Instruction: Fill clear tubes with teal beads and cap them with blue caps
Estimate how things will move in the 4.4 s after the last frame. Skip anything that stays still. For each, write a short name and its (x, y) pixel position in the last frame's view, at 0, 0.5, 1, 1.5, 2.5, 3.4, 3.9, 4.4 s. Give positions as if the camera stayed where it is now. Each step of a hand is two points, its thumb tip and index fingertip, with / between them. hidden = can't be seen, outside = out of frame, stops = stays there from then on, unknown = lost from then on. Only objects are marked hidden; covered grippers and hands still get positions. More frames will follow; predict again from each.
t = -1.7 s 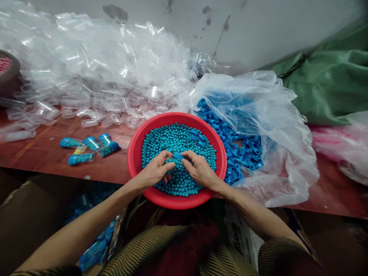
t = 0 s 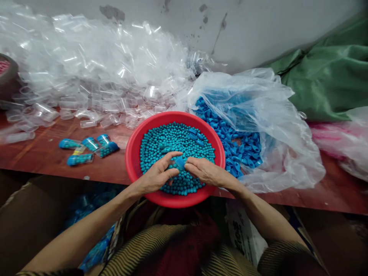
clear tube of teal beads: (177, 164) (172, 162) (174, 159) (172, 164) (104, 160) stops
clear tube of teal beads: hidden hidden hidden hidden (164, 149) (171, 161) (170, 156) (171, 155)
blue cap: (181, 162) (176, 160) (176, 156) (172, 157) (112, 158) stops
left hand: (181, 171)/(184, 155) (176, 163)/(176, 156) (176, 163)/(177, 148) (176, 163)/(177, 157) (160, 153)/(162, 144) (178, 158)/(175, 157) (176, 159)/(174, 154) (176, 160)/(177, 148)
right hand: (186, 166)/(192, 176) (181, 162)/(181, 166) (171, 173)/(173, 150) (164, 178)/(172, 156) (172, 153)/(171, 151) (188, 143)/(189, 143) (179, 155)/(176, 152) (179, 157)/(175, 154)

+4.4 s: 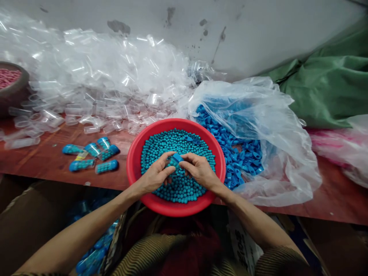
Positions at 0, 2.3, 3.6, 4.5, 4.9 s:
clear tube of teal beads: (172, 163) hidden (97, 152) stops
clear tube of teal beads: hidden (167, 155) (165, 162) (170, 160) (169, 160)
blue cap: (177, 158) hidden (101, 148) stops
right hand: (179, 164)/(176, 161) (176, 158)/(173, 151) (182, 151)/(181, 148) (178, 157)/(173, 156) (176, 158)/(173, 165)

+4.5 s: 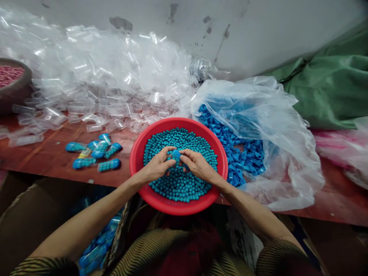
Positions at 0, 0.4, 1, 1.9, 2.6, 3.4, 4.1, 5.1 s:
red basin of teal beads: (179, 166) (179, 166) (179, 166) (179, 166) (178, 166) (190, 172) (195, 173) (184, 165)
clear tube of teal beads: (172, 159) (171, 159) (173, 159) (170, 158) (122, 133) (122, 133) (122, 133) (81, 170)
blue cap: (177, 155) (176, 155) (177, 158) hidden (117, 135) (117, 135) (117, 135) (82, 168)
blue-capped bead tube: (84, 163) (84, 163) (84, 163) (84, 163) (84, 163) (84, 163) (62, 172) (52, 182)
blue-capped bead tube: (113, 150) (113, 150) (113, 150) (113, 150) (113, 150) (103, 152) (93, 155) hidden
left hand: (178, 160)/(177, 150) (177, 161)/(178, 150) (179, 161)/(177, 154) (173, 157)/(174, 153) (142, 155)/(137, 142) (126, 138)/(123, 128) (86, 138)/(75, 138) (79, 184)/(74, 178)
right hand: (181, 156)/(176, 155) (179, 157)/(176, 164) (182, 157)/(179, 146) (164, 174)/(165, 145) (215, 152)/(215, 143) (222, 167)/(221, 157) (223, 163)/(227, 152) (85, 182)/(86, 183)

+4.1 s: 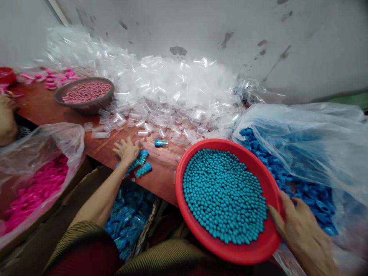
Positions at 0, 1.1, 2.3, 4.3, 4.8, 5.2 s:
red basin of teal beads: (229, 201) (225, 193) stops
clear tube of teal beads: (161, 143) (129, 167) hidden hidden hidden hidden
blue cap: (157, 143) (130, 165) hidden hidden hidden hidden
blue-capped bead tube: (119, 166) (111, 173) hidden hidden hidden hidden
handful of clear tubes: hidden hidden hidden (200, 127) (221, 142) (216, 170)
left hand: (138, 142)/(131, 139) (126, 179)/(123, 172) (171, 146)/(170, 140) (203, 109)/(208, 113) (228, 128)/(226, 120) (212, 150)/(223, 146)
right hand: (271, 204)/(277, 190) (131, 180)/(131, 180) (219, 129)/(214, 127) (209, 116)/(206, 121) (230, 127)/(227, 125) (221, 149)/(215, 148)

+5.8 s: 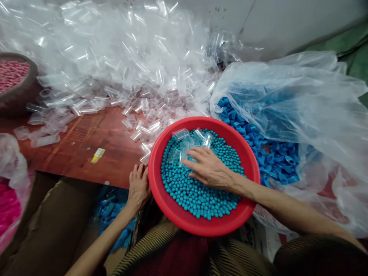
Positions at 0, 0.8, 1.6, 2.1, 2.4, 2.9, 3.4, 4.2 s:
handful of clear tubes: (190, 146) (210, 147) stops
clear plastic tube: hidden hidden hidden hidden hidden (204, 177) (200, 177) (200, 184)
right hand: (191, 172)/(183, 161) (215, 144)/(207, 140) (178, 155)/(175, 155) (218, 162)/(213, 159) (227, 153)/(220, 150) (207, 176)/(204, 177) (219, 152)/(214, 150) (209, 170)/(204, 171)

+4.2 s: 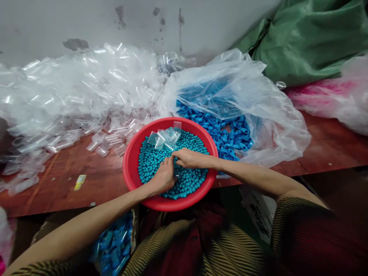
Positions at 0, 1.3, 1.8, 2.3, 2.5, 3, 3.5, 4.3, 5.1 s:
clear plastic tube: (175, 175) (166, 171) hidden hidden hidden hidden hidden hidden hidden
handful of blue caps: hidden hidden hidden hidden hidden hidden (205, 127) (184, 122) (185, 148)
left hand: (175, 177)/(175, 160) (166, 178)/(164, 168) (178, 164)/(176, 152) (183, 156)/(182, 154) (181, 167)/(174, 156) (175, 169)/(169, 153) (168, 170)/(164, 152) (171, 172)/(174, 166) (163, 171)/(166, 163)
right hand: (178, 159)/(176, 162) (186, 148)/(185, 148) (178, 139)/(176, 143) (169, 150)/(166, 146) (167, 158)/(165, 160) (168, 159)/(159, 151) (202, 135)/(203, 121) (183, 133)/(181, 129) (175, 174)/(173, 166)

